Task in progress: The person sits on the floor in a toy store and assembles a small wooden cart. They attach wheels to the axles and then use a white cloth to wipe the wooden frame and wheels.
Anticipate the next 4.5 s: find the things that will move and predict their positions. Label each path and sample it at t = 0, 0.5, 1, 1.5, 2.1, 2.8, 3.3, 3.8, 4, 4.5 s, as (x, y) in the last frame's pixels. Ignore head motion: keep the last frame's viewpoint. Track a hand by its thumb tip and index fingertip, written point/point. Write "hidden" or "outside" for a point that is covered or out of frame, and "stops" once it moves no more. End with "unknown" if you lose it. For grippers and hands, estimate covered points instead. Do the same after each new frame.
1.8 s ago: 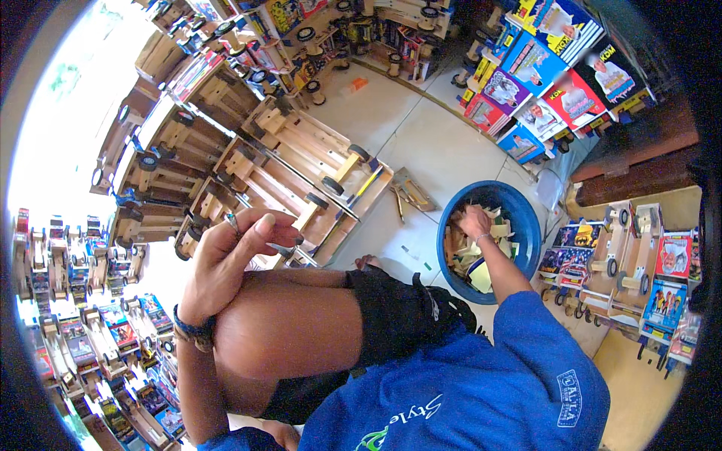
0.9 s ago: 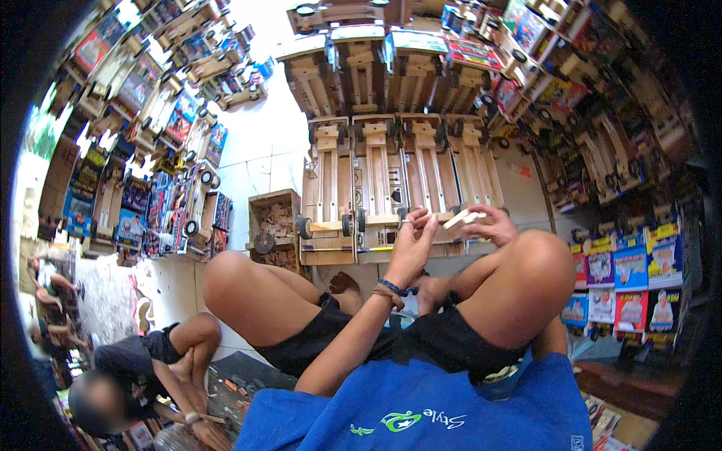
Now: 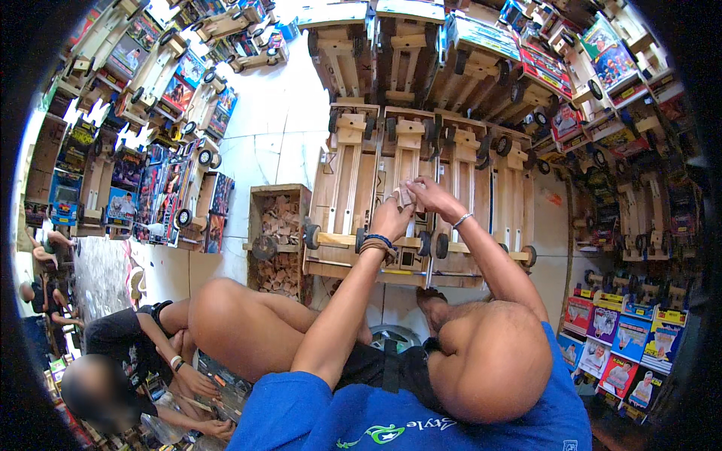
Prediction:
small pale wooden block: hidden (400, 199) (399, 195) (386, 191) (330, 184) (355, 162) hidden hidden hidden hidden
small pale wooden block: (445, 215) (418, 196) (454, 191) (470, 203) (476, 204) hidden hidden hidden hidden hidden
small pale wooden block: hidden hidden (458, 187) (476, 199) (486, 201) (521, 215) hidden hidden hidden hidden
left hand: (415, 207)/(399, 194) (407, 212)/(392, 197) (410, 207)/(391, 192) (392, 199)/(377, 180) (339, 187)/(328, 173) (363, 160)/(353, 153) (416, 184)/(413, 178) (458, 265)/(458, 250) (384, 207)/(377, 193) (330, 242)/(320, 217)
right hand: (405, 185)/(413, 186) (415, 189)/(421, 191) (450, 187)/(455, 189) (469, 196)/(471, 197) (476, 198)/(478, 200) (516, 208)/(522, 202) (510, 204)/(513, 200) (519, 320)/(520, 318) (519, 360)/(523, 359) (585, 213)/(583, 195)

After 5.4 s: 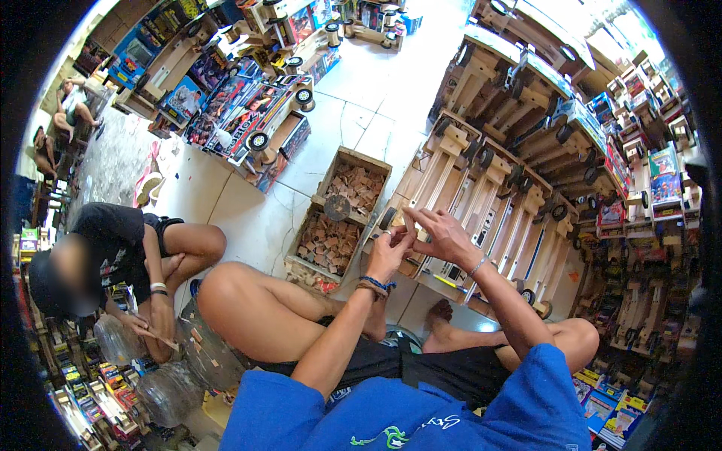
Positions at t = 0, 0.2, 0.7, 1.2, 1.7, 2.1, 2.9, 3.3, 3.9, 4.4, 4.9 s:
small pale wooden block: hidden hidden hidden hidden hidden hidden hidden hidden (470, 226) (470, 265) (446, 270)
left hand: (408, 228)/(411, 230) (405, 235)/(403, 234) (400, 240)/(392, 239) (413, 229)/(398, 227) (416, 219)/(404, 220) (416, 219)/(405, 221) (417, 217)/(405, 217) (416, 217)/(405, 216) (433, 239)/(419, 235) (462, 254)/(460, 251) (447, 269)/(439, 264)
right hand: (412, 243)/(410, 206) (415, 242)/(417, 206) (405, 234)/(414, 215) (410, 223)/(419, 215) (414, 217)/(420, 205) (415, 217)/(422, 205) (416, 215)/(422, 206) (442, 195)/(443, 191) (466, 236)/(477, 213) (474, 267)/(469, 232) (453, 264)/(465, 237)

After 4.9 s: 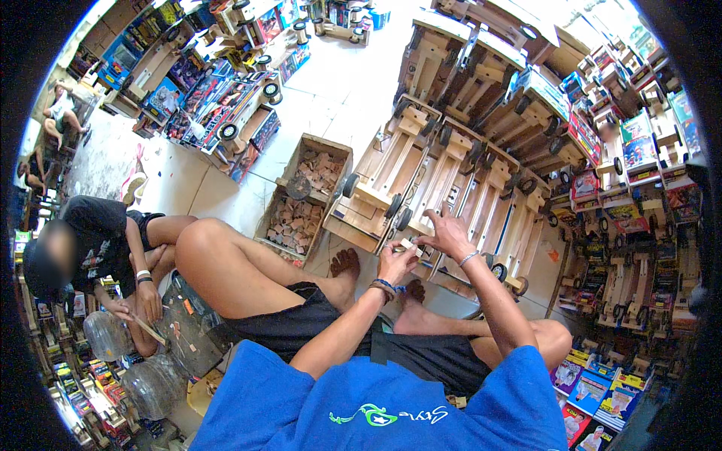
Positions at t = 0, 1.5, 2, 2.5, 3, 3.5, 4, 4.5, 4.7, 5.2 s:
small pale wooden block: (410, 246) (421, 225) hidden hidden hidden hidden hidden hidden hidden hidden
small pale wooden block: hidden hidden hidden hidden (487, 198) (486, 226) (457, 269) (458, 274) (461, 274) (463, 256)
left hand: (413, 246)/(406, 243) (426, 223)/(411, 227) (424, 222)/(413, 228) (424, 224)/(413, 227) (424, 227)/(416, 225) (453, 247)/(449, 249) (458, 267)/(455, 268) (461, 271)/(453, 269) (463, 271)/(456, 269) (470, 257)/(455, 256)
right hand: (419, 241)/(429, 214) (430, 218)/(436, 215) (429, 218)/(435, 215) (426, 220)/(433, 215) (478, 205)/(483, 197) (478, 243)/(481, 215) (468, 271)/(474, 241) (463, 264)/(471, 247) (464, 260)/(471, 247) (475, 248)/(478, 241)

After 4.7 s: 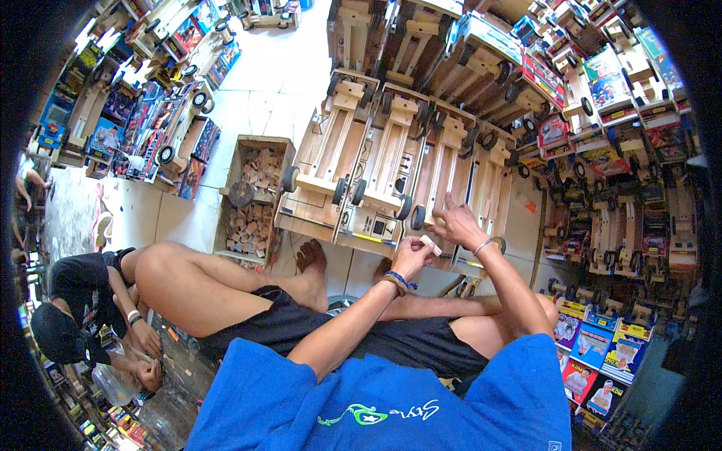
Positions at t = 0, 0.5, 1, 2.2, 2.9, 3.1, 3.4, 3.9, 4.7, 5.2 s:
small pale wooden block: (431, 245) (432, 224) hidden hidden hidden hidden hidden hidden hidden hidden
small pale wooden block: hidden hidden hidden hidden hidden (488, 206) (489, 215) (474, 241) (460, 253) (465, 254)
left hand: (432, 242)/(426, 240) (439, 224)/(423, 226) (437, 219)/(422, 221) (435, 220)/(428, 218) (447, 234)/(441, 238) (461, 242)/(458, 247) (473, 242)/(473, 246) (473, 241)/(471, 241) (461, 252)/(453, 249) (465, 261)/(460, 249)
right hand: (432, 229)/(437, 214) (439, 216)/(443, 207) (439, 216)/(443, 209) (434, 222)/(441, 210) (483, 219)/(490, 194) (483, 222)/(490, 203) (491, 220)/(498, 214) (486, 254)/(488, 242) (476, 247)/(481, 232) (478, 247)/(480, 230)

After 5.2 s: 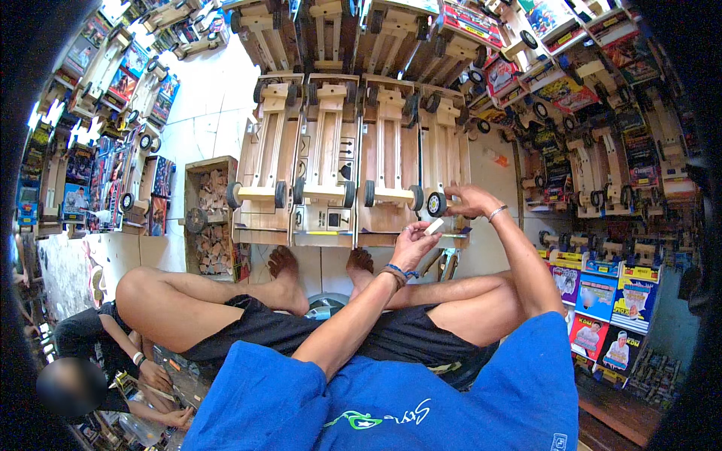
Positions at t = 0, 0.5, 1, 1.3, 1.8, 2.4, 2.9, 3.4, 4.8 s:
small pale wooden block: (433, 227) (435, 229) (436, 228) (451, 219) (445, 210) hidden hidden hidden hidden
left hand: (434, 234)/(427, 223) (430, 234)/(429, 222) (433, 231)/(434, 226) (446, 224)/(439, 218) (455, 205)/(444, 204) (446, 203)/(436, 202) (452, 204)/(436, 206) (453, 199)/(439, 201) (461, 216)/(457, 210)
right hand: (446, 216)/(446, 197) (445, 217)/(446, 197) (450, 214)/(452, 198) (455, 206)/(457, 197) (456, 206)/(451, 196) (454, 207)/(451, 196) (453, 206)/(449, 197) (454, 207)/(448, 196) (458, 189)/(460, 180)

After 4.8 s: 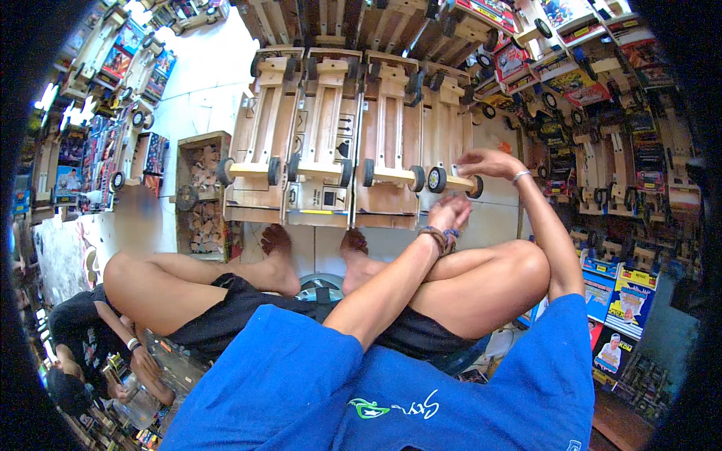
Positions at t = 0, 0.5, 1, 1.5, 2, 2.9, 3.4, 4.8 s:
small white glue bottle: (92, 199) (92, 199) (92, 199) (107, 207) (140, 225) (297, 206) (297, 213) (297, 214)
left hand: (461, 202)/(457, 195) (333, 265)/(331, 245) (93, 199)/(87, 193) (112, 179)/(101, 180) (141, 197)/(152, 172) (273, 220)/(259, 208) (265, 211)/(270, 201) (256, 158)/(252, 139)
right hand: (460, 173)/(462, 164) (387, 167)/(390, 158) (288, 254)/(289, 234) (308, 273)/(312, 254) (229, 240)/(223, 204) (299, 213)/(297, 205) (298, 219)/(296, 211) (297, 218)/(302, 212)

